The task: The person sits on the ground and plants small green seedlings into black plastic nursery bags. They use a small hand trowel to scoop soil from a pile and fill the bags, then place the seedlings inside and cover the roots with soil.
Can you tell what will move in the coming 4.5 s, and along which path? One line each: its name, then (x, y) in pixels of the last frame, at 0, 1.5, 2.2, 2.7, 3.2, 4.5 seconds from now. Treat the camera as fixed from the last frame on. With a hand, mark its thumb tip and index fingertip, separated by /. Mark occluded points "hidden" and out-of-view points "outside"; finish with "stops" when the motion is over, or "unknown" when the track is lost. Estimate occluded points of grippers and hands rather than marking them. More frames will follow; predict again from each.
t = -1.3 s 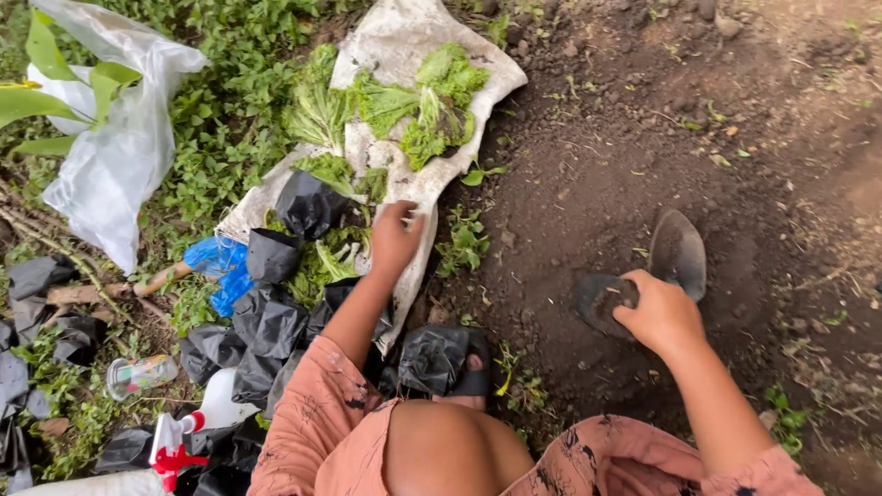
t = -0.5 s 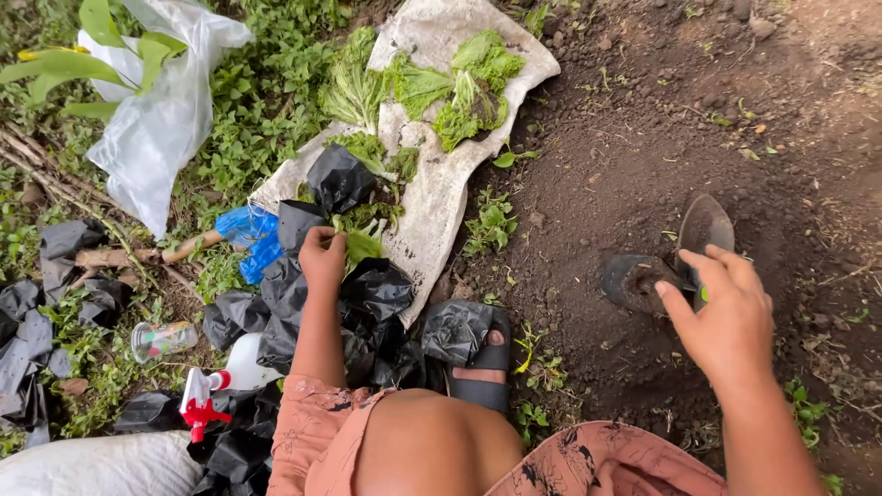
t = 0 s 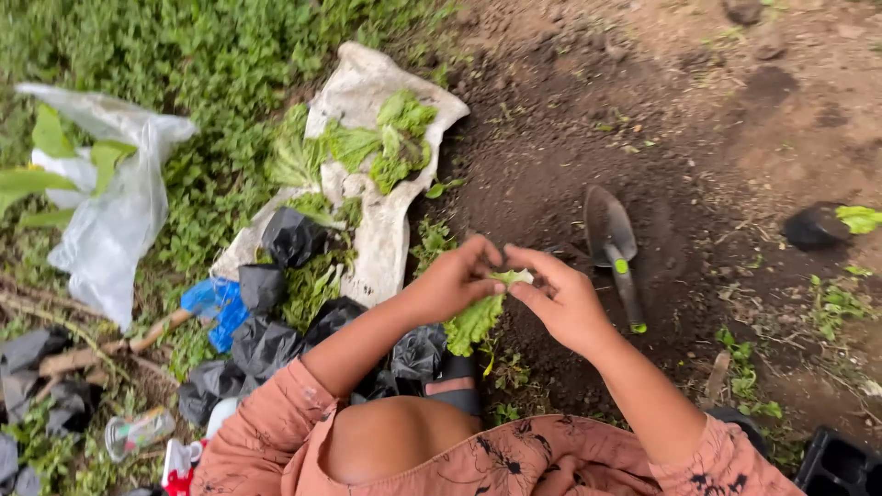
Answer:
hand trowel with gray and green handle: (615, 249) (615, 249) (615, 249) (672, 257) (668, 297) (635, 244)
green lettuce seedling: (478, 313) (562, 263) (568, 268) (578, 272) (557, 269) (568, 287)
left hand: (499, 287)/(497, 264) (560, 275)/(570, 245) (555, 280)/(559, 264) (567, 281)/(567, 265) (544, 281)/(536, 272) (547, 296)/(556, 283)
right hand: (514, 286)/(508, 251) (556, 284)/(565, 260) (580, 272)/(584, 248) (672, 285)/(685, 275) (671, 306)/(678, 307) (654, 272)/(654, 248)

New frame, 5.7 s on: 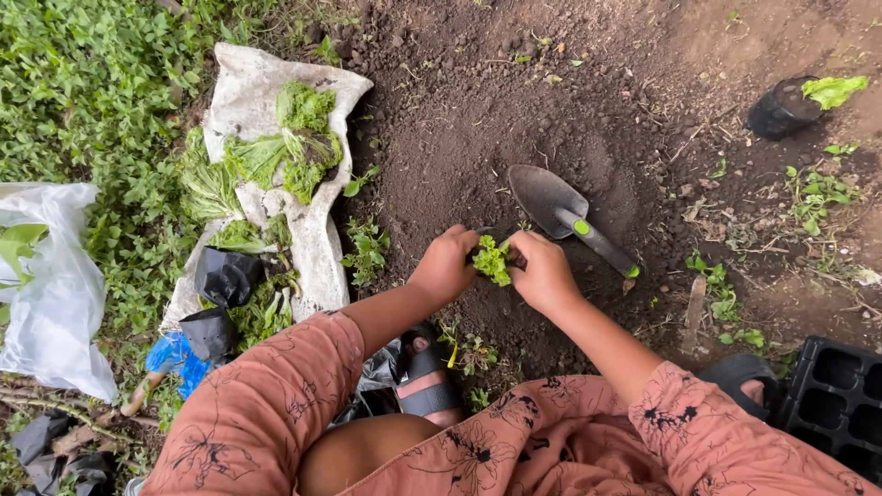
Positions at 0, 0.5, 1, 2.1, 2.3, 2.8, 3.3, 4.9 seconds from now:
black plastic nursery bag: (495, 251) (485, 247) (484, 252) (478, 258) (476, 256) (479, 254) (478, 266) (608, 199)
green lettuce seedling: (491, 259) (483, 256) (480, 265) (471, 266) (469, 258) (469, 258) (473, 269) (591, 177)
left hand: (469, 262)/(476, 249) (470, 265)/(457, 239) (463, 274)/(465, 243) (462, 276)/(468, 224) (469, 292)/(456, 227) (479, 278)/(464, 227) (473, 278)/(472, 250) (541, 253)/(525, 185)
right hand: (509, 269)/(510, 253) (501, 254)/(495, 223) (518, 234)/(508, 221) (480, 277)/(495, 237) (480, 286)/(497, 227) (480, 279)/(481, 230) (491, 236)/(481, 233) (584, 235)/(585, 140)

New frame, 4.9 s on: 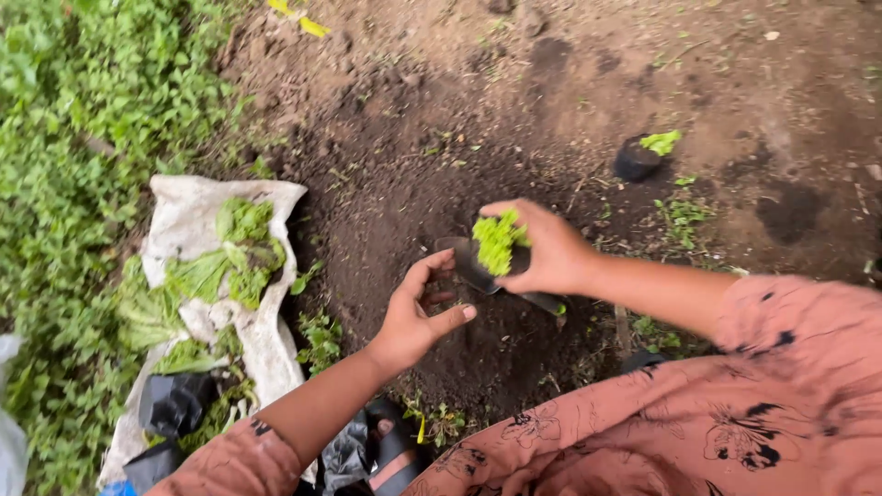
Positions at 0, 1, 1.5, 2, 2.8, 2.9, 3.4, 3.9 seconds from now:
black plastic nursery bag: (513, 254) (666, 173) stops
green lettuce seedling: (498, 238) (679, 156) (676, 157) (683, 152) stops
black plastic nursery bag: hidden hidden hidden hidden (266, 451) (266, 451) (277, 400) (381, 367)
right hand: (506, 285)/(485, 211) (652, 185)/(683, 149) (648, 189)/(677, 155) (660, 201)/(704, 151) (725, 335)/(689, 307) (696, 322)/(666, 301) (423, 414)/(403, 402) (398, 390)/(398, 379)

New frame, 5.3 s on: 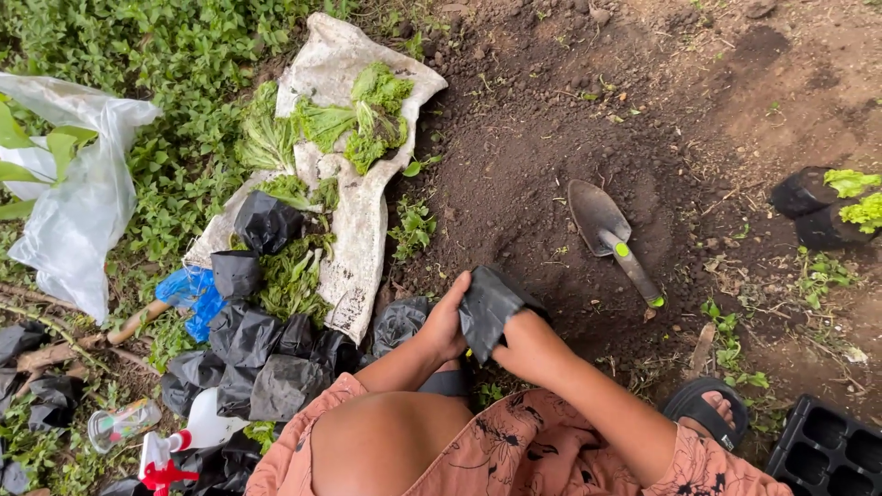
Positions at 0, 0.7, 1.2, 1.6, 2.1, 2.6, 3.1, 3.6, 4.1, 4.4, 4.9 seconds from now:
hand trowel with gray and green handle: (612, 240) (634, 256) (623, 299) (602, 279) (612, 263) (574, 240) (666, 240) (573, 336) (588, 308) (595, 288) (567, 259)
black plastic nursery bag: (492, 310) (460, 286) (461, 270) (471, 253) (490, 239) (515, 241) (499, 245) (468, 265) (471, 268) (475, 259) (511, 268)
left hand: (466, 275)/(488, 277) (417, 256)/(455, 265) (417, 244)/(453, 249) (427, 232)/(460, 239) (442, 218)/(477, 225) (477, 215)/(518, 226) (463, 231)/(503, 228) (434, 247)/(466, 244) (424, 246)/(462, 243) (435, 243)/(463, 243) (473, 245)/(514, 249)
right hand: (485, 344)/(496, 353) (640, 285)/(651, 279) (623, 319)/(632, 310) (597, 298)/(604, 292) (631, 284)/(632, 275) (602, 249)/(626, 251) (692, 273)/(711, 273) (577, 358)/(591, 351) (597, 330)/(602, 321) (617, 312)/(617, 298) (615, 274)/(614, 264)

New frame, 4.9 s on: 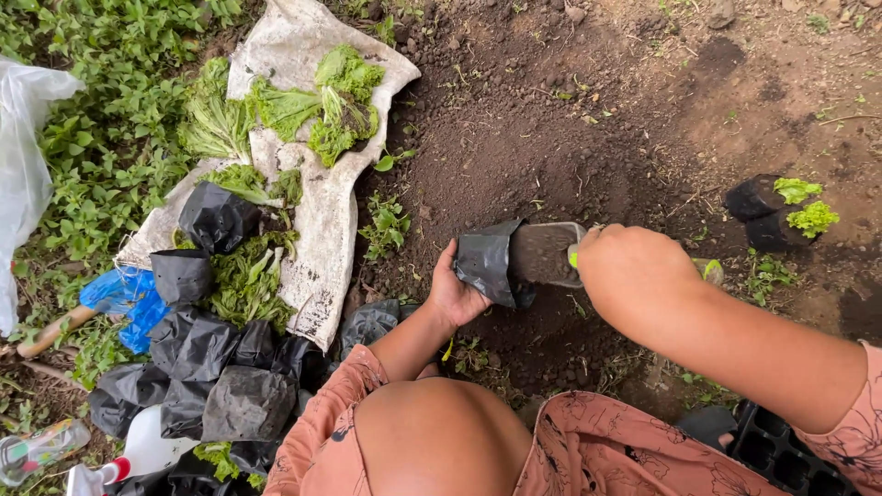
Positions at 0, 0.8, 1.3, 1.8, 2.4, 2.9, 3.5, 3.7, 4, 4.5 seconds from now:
hand trowel with gray and green handle: (562, 256) (559, 230) (548, 199) (553, 235) (557, 275) (573, 269) (564, 252) (555, 248) (594, 242) (578, 230)
black plastic nursery bag: (493, 263) (504, 273) (501, 283) (498, 271) (462, 255) (465, 250) (480, 257) (482, 260) (486, 253) (489, 262)
left hand: (455, 239)/(496, 243) (467, 255)/(500, 268) (482, 248)/(511, 267) (465, 250)/(498, 259) (431, 239)/(457, 242) (430, 235)/(456, 240) (454, 240)/(475, 251) (458, 239)/(481, 250) (454, 238)/(487, 241) (458, 238)/(488, 250)
right hand: (608, 271)/(605, 261) (536, 279)/(562, 266) (547, 255)/(553, 237) (539, 281)/(560, 265) (557, 290)/(567, 292) (589, 285)/(588, 285) (590, 267)/(603, 260) (594, 261)/(599, 252) (617, 267)/(620, 247) (575, 249)/(595, 235)

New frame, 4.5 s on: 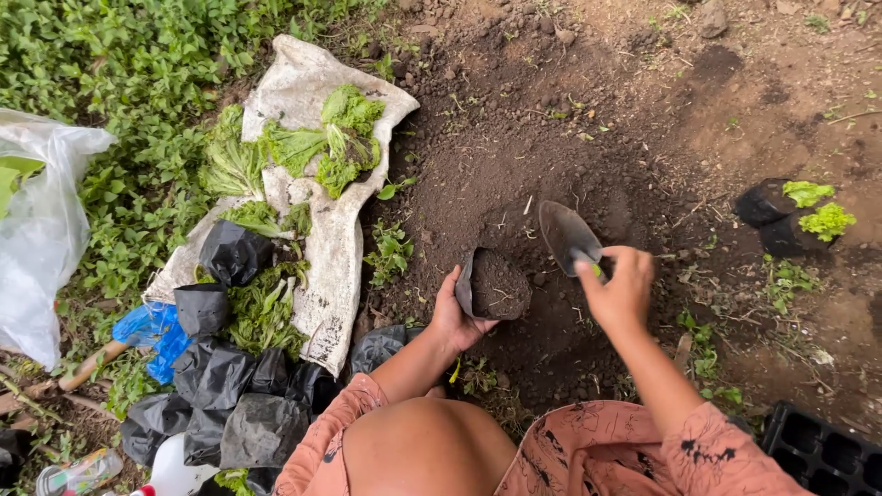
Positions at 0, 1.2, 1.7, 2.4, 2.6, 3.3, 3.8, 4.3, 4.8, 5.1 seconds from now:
black plastic nursery bag: (493, 285) (522, 282) (515, 287) (525, 280) stops
left hand: (460, 263)/(491, 273) (507, 288)/(499, 263) (507, 284)/(498, 262) (517, 288)/(500, 273) (514, 287)/(502, 274) (319, 290)/(300, 279) (279, 321)/(259, 310) (393, 341)/(392, 314) (350, 311)/(336, 295) (306, 320)/(295, 312)
right hand: (578, 269)/(597, 255) (520, 286)/(541, 259) (527, 283)/(536, 260) (532, 280)/(537, 256) (528, 284)/(531, 255) (535, 282)/(537, 243) (521, 334)/(535, 287) (517, 299)/(529, 277) (611, 297)/(635, 278) (613, 286)/(623, 277)

